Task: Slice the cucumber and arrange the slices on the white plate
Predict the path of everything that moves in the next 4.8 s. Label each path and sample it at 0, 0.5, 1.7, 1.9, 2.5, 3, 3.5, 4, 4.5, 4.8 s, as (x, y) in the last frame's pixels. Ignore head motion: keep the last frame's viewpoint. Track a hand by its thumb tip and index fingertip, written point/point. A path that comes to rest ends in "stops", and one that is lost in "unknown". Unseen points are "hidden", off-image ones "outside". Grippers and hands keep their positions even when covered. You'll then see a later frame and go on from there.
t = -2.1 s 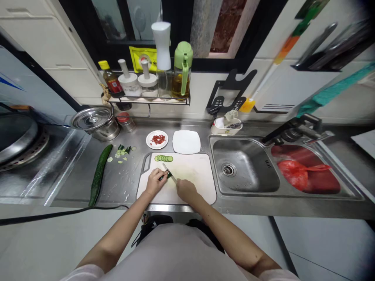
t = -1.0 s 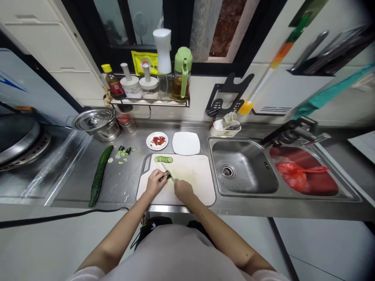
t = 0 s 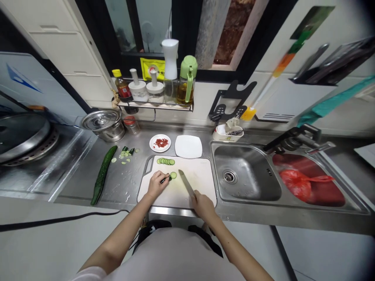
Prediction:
kitchen knife: (188, 186) (196, 180) (196, 179) (196, 179) (196, 179) (196, 180) (196, 179) (187, 188) (184, 188) (183, 188)
short cucumber piece: (166, 178) (165, 178) (142, 159) (143, 159) (142, 159) (145, 160) (140, 163) stops
left hand: (168, 177)/(170, 176) (166, 179)/(168, 173) (144, 162)/(141, 156) (145, 162)/(140, 157) (145, 159)/(139, 156) (150, 157)/(147, 155) (172, 175)/(171, 173) (168, 174)/(169, 172) stops
right hand: (193, 195)/(194, 196) (200, 190)/(201, 190) (200, 189)/(201, 190) (201, 189)/(201, 190) (201, 190)/(201, 190) (200, 190)/(200, 190) (201, 190)/(200, 190) (195, 197)/(195, 197) (192, 198)/(191, 197) (192, 198)/(190, 197)

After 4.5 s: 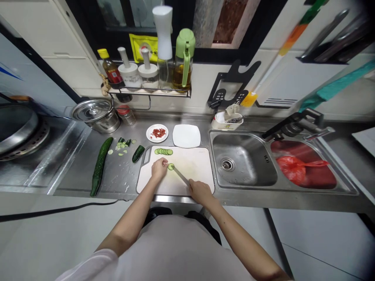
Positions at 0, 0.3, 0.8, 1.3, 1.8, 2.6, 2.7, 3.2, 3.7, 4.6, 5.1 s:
kitchen knife: (183, 177) (182, 177) (181, 177) (180, 177) (182, 177) (194, 177) (197, 174) (198, 170) stops
cucumber slice: (171, 166) (171, 166) (171, 166) (171, 166) (171, 166) (171, 166) (172, 166) (172, 167) (159, 159) (155, 157) (153, 158)
left hand: (166, 165)/(167, 162) (166, 164)/(167, 162) (166, 164)/(167, 162) (166, 164)/(167, 162) (166, 164)/(167, 162) (168, 164)/(168, 162) (170, 165)/(169, 162) (169, 167)/(170, 165) (155, 158)/(155, 157) (152, 157)/(153, 156) (171, 152)/(170, 149)
right hand: (191, 186)/(190, 185) (191, 186)/(189, 185) (189, 184)/(187, 183) (190, 184)/(188, 183) (191, 186)/(189, 185) (200, 185)/(201, 186) (203, 183)/(203, 184) (205, 179)/(205, 180) stops

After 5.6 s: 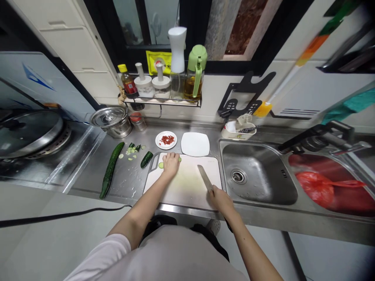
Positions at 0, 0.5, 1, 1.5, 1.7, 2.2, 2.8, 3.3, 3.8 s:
kitchen knife: (206, 180) (206, 180) (191, 185) (186, 186) (185, 186) (185, 186) stops
cucumber slice: hidden (177, 164) (175, 173) stops
left hand: (178, 161)/(178, 157) (176, 163)/(175, 164) (173, 170)/(174, 171) (172, 175)/(173, 171) stops
right hand: (211, 191)/(211, 192) (211, 190)/(212, 192) (199, 194)/(199, 195) (194, 196)/(193, 198) (193, 197)/(193, 198) (193, 197)/(193, 198) (193, 197)/(192, 197) (192, 194)/(190, 193) (192, 194)/(190, 193)

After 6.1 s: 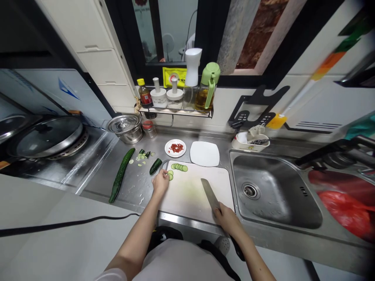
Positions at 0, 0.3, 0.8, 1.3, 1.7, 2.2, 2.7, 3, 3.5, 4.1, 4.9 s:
kitchen knife: (211, 196) (210, 196) (211, 196) (210, 196) (210, 196) (205, 198) (198, 198) stops
cucumber slice: hidden hidden hidden (185, 169) (187, 178) (188, 182) stops
left hand: (167, 176)/(167, 173) (166, 175)/(168, 172) (173, 172)/(173, 171) (185, 169)/(185, 166) (184, 176)/(186, 174) (183, 179)/(185, 178) stops
right hand: (217, 207)/(214, 208) (217, 207)/(214, 209) (217, 208)/(214, 210) (217, 208)/(215, 210) (217, 209)/(215, 211) (213, 210)/(212, 211) (207, 211)/(206, 211) (206, 212)/(204, 211) (205, 210)/(203, 209) (204, 208)/(201, 207) (205, 211)/(202, 209)

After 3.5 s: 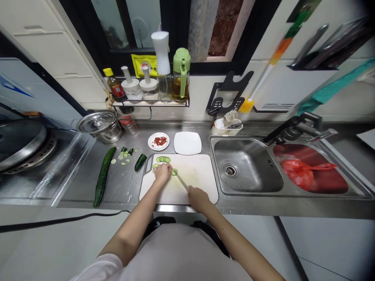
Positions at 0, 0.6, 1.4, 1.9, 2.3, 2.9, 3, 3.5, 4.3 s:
kitchen knife: (183, 183) (182, 182) (183, 183) (191, 190) (197, 181) (196, 177) stops
cucumber slice: (174, 172) (174, 172) (174, 172) (175, 172) (172, 174) (155, 172) stops
left hand: (170, 169)/(171, 170) (170, 169)/(172, 170) (170, 169)/(172, 170) (173, 171)/(172, 169) (168, 173)/(170, 171) (152, 173)/(153, 171) (151, 173)/(153, 172) (152, 172)/(153, 171) (168, 160)/(168, 158)
right hand: (191, 193)/(190, 193) (190, 192)/(189, 191) (192, 194)/(189, 193) (199, 199)/(198, 200) (203, 191)/(203, 192) (202, 187)/(202, 187) stops

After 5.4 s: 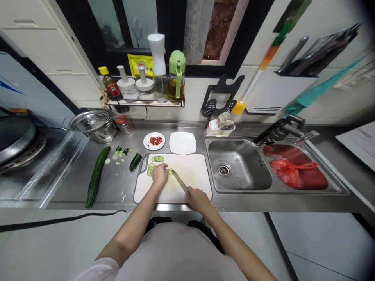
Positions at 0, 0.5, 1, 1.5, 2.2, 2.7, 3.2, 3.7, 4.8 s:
kitchen knife: (182, 183) (182, 183) (181, 182) (180, 180) (180, 180) (182, 184) (192, 180) stops
cucumber slice: (171, 172) (170, 171) (170, 171) (170, 171) (170, 171) (170, 171) (172, 172) (153, 176) hidden
left hand: (166, 169)/(168, 167) (167, 169)/(168, 166) (167, 169)/(168, 167) (167, 168)/(168, 167) (167, 168)/(168, 167) (167, 169)/(168, 167) (169, 172)/(170, 170) (150, 176)/(150, 175) (156, 165)/(156, 162)
right hand: (190, 192)/(189, 193) (191, 193)/(189, 193) (190, 192)/(188, 192) (189, 189)/(187, 189) (188, 190)/(186, 189) (192, 196)/(190, 195) (198, 189)/(198, 190) (198, 187)/(198, 188) (199, 188)/(198, 185)

